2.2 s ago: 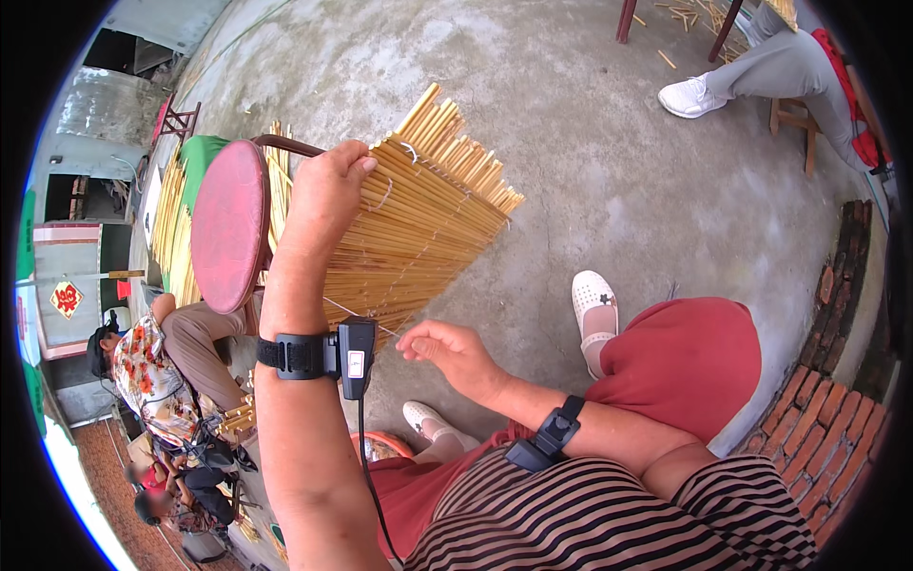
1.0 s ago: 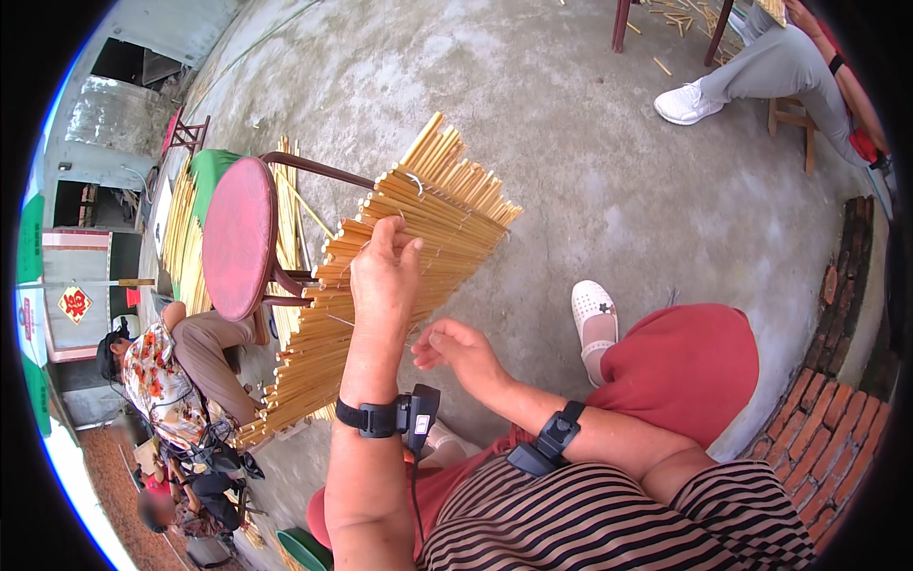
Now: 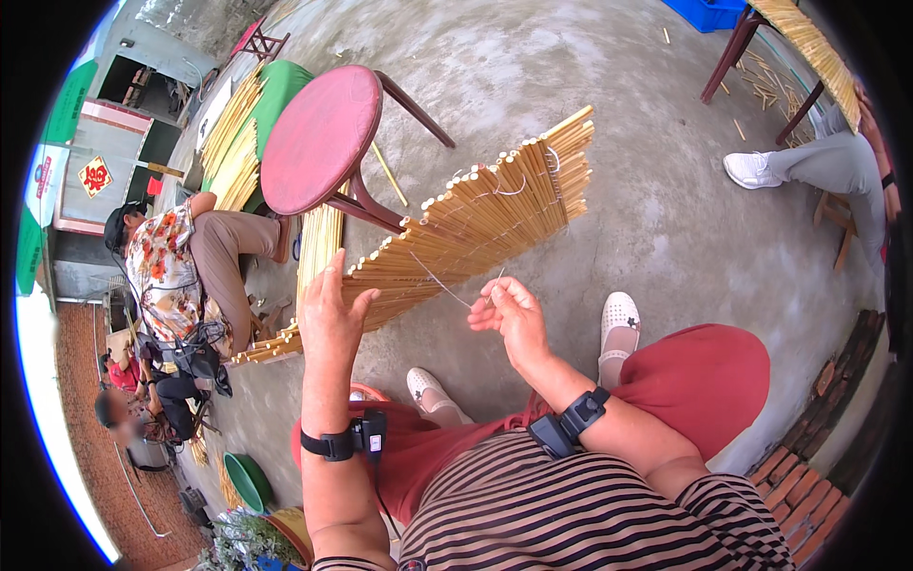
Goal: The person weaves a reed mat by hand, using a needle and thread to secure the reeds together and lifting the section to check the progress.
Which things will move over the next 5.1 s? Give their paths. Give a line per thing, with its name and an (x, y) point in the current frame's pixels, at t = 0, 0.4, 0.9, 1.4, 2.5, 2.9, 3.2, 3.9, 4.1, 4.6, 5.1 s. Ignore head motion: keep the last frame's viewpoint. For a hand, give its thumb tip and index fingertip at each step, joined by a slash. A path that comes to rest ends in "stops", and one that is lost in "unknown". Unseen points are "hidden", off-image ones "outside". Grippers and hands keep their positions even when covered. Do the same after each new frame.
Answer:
woven reed mat: (435, 254) (438, 268) (419, 277) (433, 285) (437, 283) (439, 284) (441, 285) (440, 290) (439, 290) (434, 276) (439, 254)
needle with white thread: (492, 283) (474, 303) (455, 326) hidden hidden hidden hidden hidden hidden hidden (471, 295)
left hand: (371, 293)/(342, 251) (404, 313)/(391, 289) (426, 328)/(402, 304) (441, 334)/(404, 320) (461, 335)/(417, 324) (458, 333)/(417, 329) (461, 341)/(421, 332) (443, 355)/(417, 323) (443, 351)/(423, 319) (420, 304)/(410, 286) (404, 266)/(395, 253)
right hand: (498, 284)/(485, 292) (496, 293)/(491, 293) (462, 357)/(464, 362) (479, 377)/(475, 372) (520, 359)/(519, 345) unknown

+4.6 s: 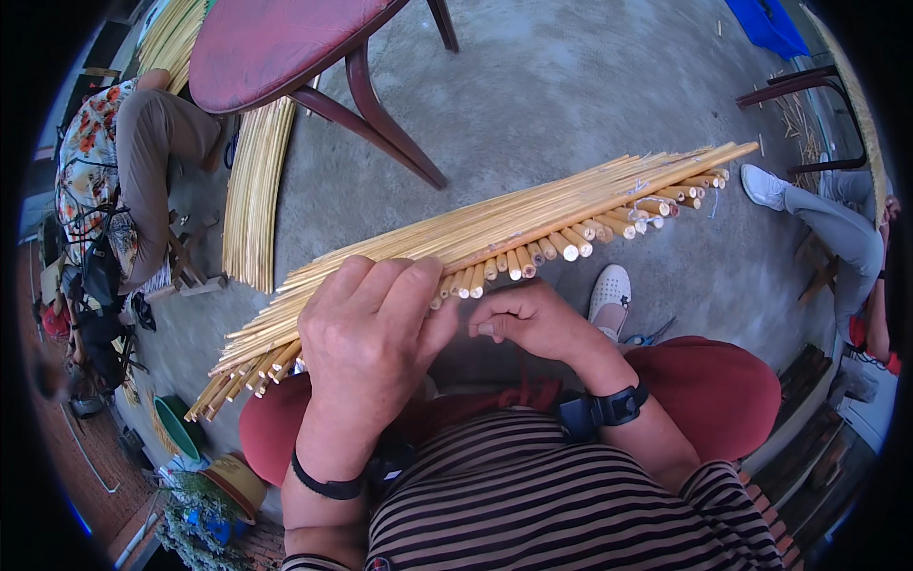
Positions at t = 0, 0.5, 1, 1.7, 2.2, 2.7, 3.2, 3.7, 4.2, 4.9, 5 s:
woven reed mat: (464, 246) (475, 210) (466, 278) (480, 214) (485, 178) (485, 196) (474, 221) (422, 225) stops
needle with white thread: hidden (494, 266) (511, 314) (519, 270) (589, 271) (631, 215) (635, 214) (635, 199) (657, 242) (653, 248) (628, 257)
left hand: (433, 286)/(425, 261) (413, 222)/(399, 198) (452, 339)/(438, 320) (412, 245)/(398, 237) (399, 203)/(378, 192) (413, 225)/(396, 217) (430, 249)/(408, 244) (548, 322)/(590, 285) (535, 253)/(530, 224) (563, 286)/(589, 248) (567, 283)/(580, 250)
right hand: (481, 321)/(471, 329) (520, 285)/(508, 285) (522, 315)/(516, 315) (529, 284)/(522, 278) (644, 298)/(632, 296) (625, 241)/(623, 242) (621, 222)/(618, 219) (630, 229)/(630, 223) (650, 242)/(641, 239) (640, 251)/(627, 248) (616, 263)/(605, 253)

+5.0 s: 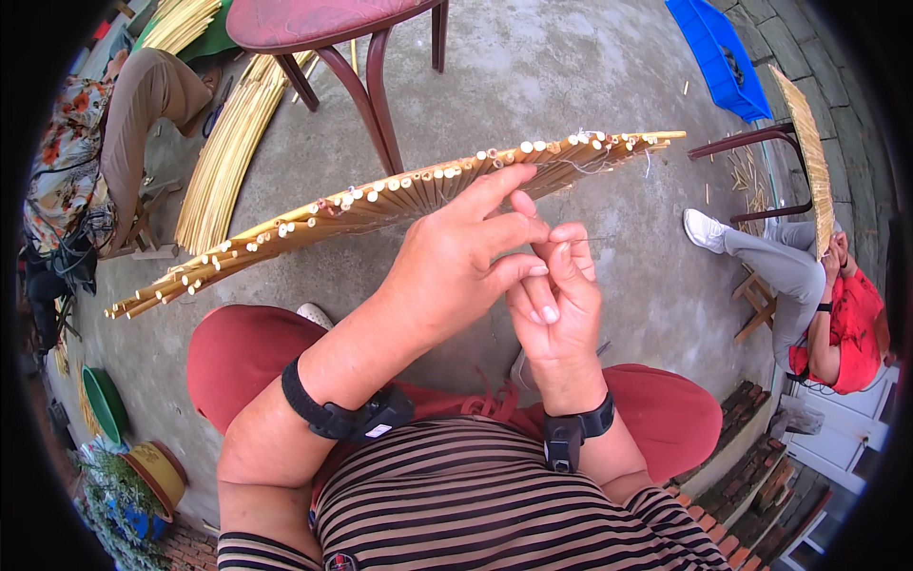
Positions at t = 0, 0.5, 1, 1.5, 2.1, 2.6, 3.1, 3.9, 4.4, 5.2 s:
woven reed mat: (404, 196) (404, 196) (404, 196) (404, 196) (432, 216) (431, 180) (427, 189) (417, 190) stops
needle with white thread: (578, 240) (519, 230) (529, 256) (645, 230) (639, 199) (620, 221) (492, 211) (447, 223) (442, 224) (440, 219)
left hand: (521, 261)/(537, 229) (495, 234)/(495, 225) (495, 260)/(489, 248) (468, 234)/(482, 213) (402, 240)/(392, 214) (392, 182)/(363, 175) (392, 191)/(382, 174) (393, 195)/(382, 181) (394, 197)/(387, 180) (392, 201)/(385, 187)
right hand: (567, 244)/(558, 235) (579, 236)/(562, 206) (509, 252)/(513, 243) (647, 231)/(630, 230) (627, 218)/(622, 209) (614, 228)/(613, 222) (496, 246)/(503, 231) (451, 246)/(451, 220) (448, 251)/(447, 225) (442, 253)/(444, 218)

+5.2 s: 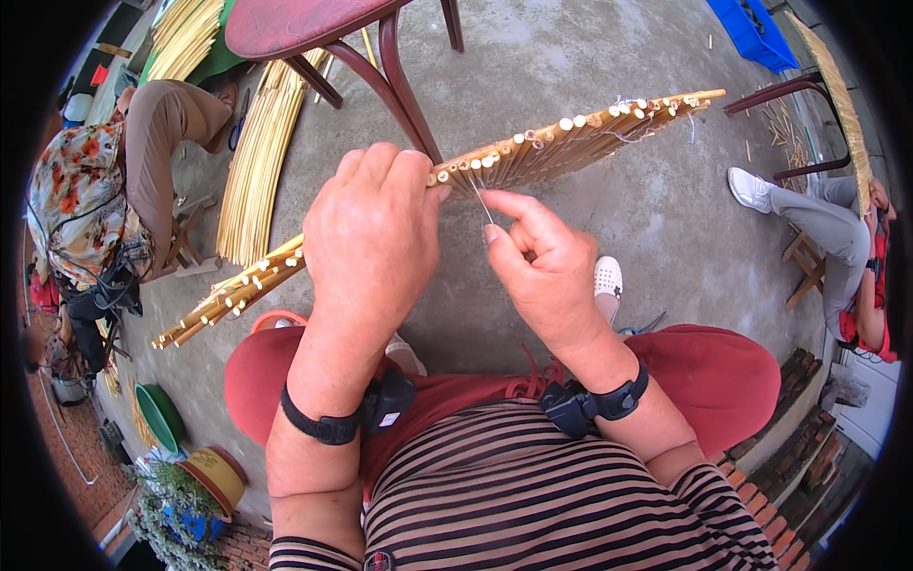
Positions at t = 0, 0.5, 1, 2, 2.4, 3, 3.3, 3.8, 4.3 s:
woven reed mat: (452, 176) (450, 197) (454, 191) (466, 158) (478, 165) (500, 173) (506, 173) (488, 167) (464, 205)
needle with white thread: (484, 204) (493, 237) (495, 289) (522, 229) (583, 227) (528, 208) (468, 233) (450, 248) hidden
left hand: (431, 192)/(420, 179) (444, 247)/(441, 224) (443, 248)/(439, 213) (442, 178)/(427, 160) (463, 181)/(431, 172) (458, 184)/(432, 175) (441, 192)/(436, 172) (439, 207)/(422, 197) (459, 279)/(445, 246)
right hand: (490, 239)/(487, 203) (499, 271)/(491, 250) (497, 281)/(482, 260) (545, 229)/(540, 234) (587, 253)/(557, 265) (525, 223)/(509, 238) (461, 262)/(468, 261) (468, 270)/(471, 271) (489, 302)/(491, 297)

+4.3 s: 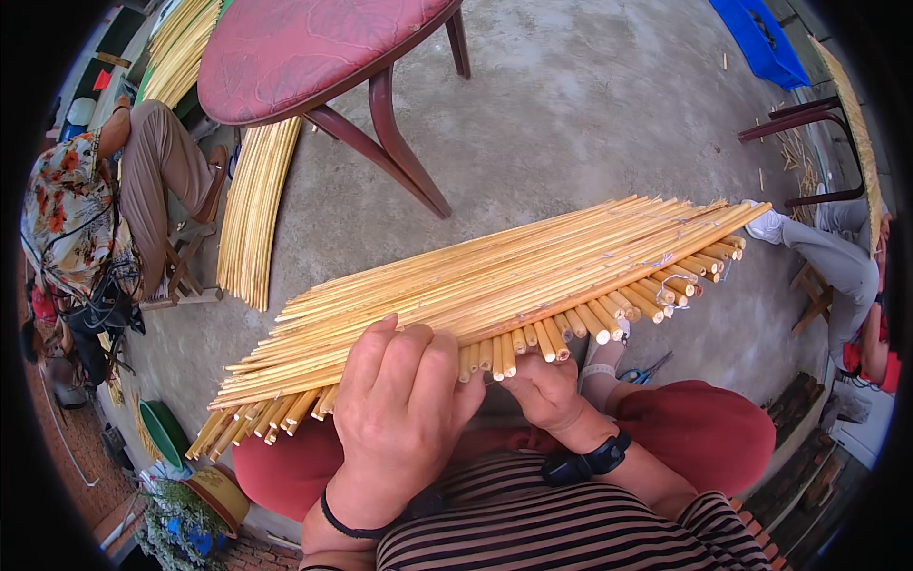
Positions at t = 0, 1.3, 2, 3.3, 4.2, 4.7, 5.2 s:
woven reed mat: (471, 293) (516, 256) (489, 278) (455, 290) (448, 291) (448, 290) (450, 297)
needle with white thread: hidden (458, 288) (466, 304) (507, 361) (509, 345) (510, 337) (518, 335)
left hand: (463, 369)/(448, 341) (433, 296)/(419, 293) (449, 314)/(430, 314) (448, 357)/(448, 325) (452, 357)/(455, 322) (449, 353)/(452, 315) (455, 356)/(459, 324)
right hand: (494, 376)/(497, 372) (492, 333)/(494, 340) (488, 350)/(496, 356) (510, 381)/(503, 383) (514, 366)/(498, 371) (510, 368)/(497, 375) (515, 359)/(494, 349)

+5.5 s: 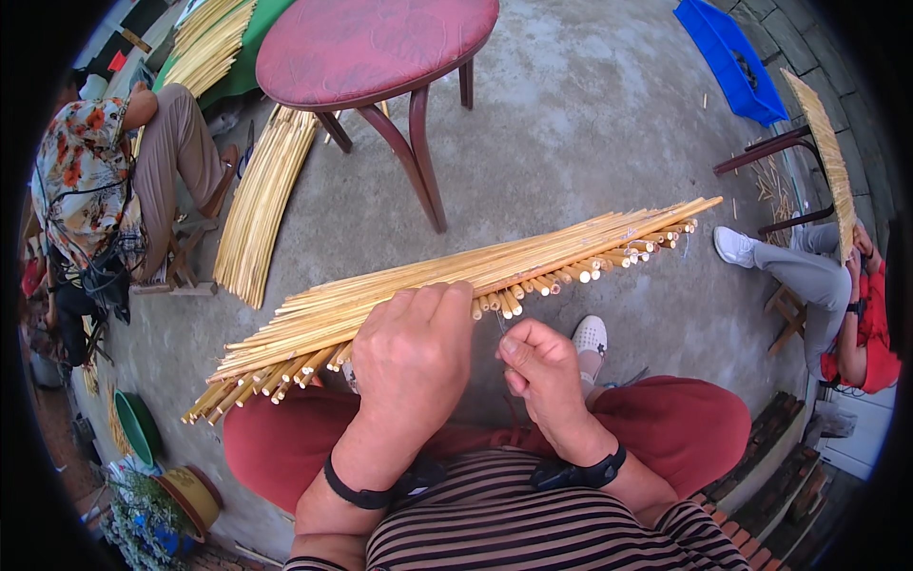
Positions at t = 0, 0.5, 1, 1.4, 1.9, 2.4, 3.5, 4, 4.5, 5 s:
woven reed mat: (456, 276) (457, 273) (457, 266) (469, 261) (475, 276) (546, 315) (412, 226) (395, 239) (365, 272) (348, 251)
needle with white thread: (501, 323) (500, 316) (496, 310) (489, 280) (496, 303) (566, 362) (453, 421) (453, 421) (431, 404) (422, 420)
left hand: (455, 322)/(461, 290) (455, 313)/(459, 296) (453, 305)/(455, 290) (486, 282)/(462, 246) (504, 288)/(479, 280) (500, 243)/(434, 281) (436, 390)/(447, 338) (430, 411)/(437, 355) (402, 452)/(395, 450) (427, 427)/(433, 405)
right hand: (502, 338)/(494, 347) (508, 333)/(494, 339) (500, 325)/(489, 332) (496, 302)/(485, 310) (503, 322)/(496, 332) (589, 406)/(559, 365) (742, 337)/(733, 325) (617, 442)/(610, 438) (446, 400)/(450, 393) (437, 396)/(439, 399)

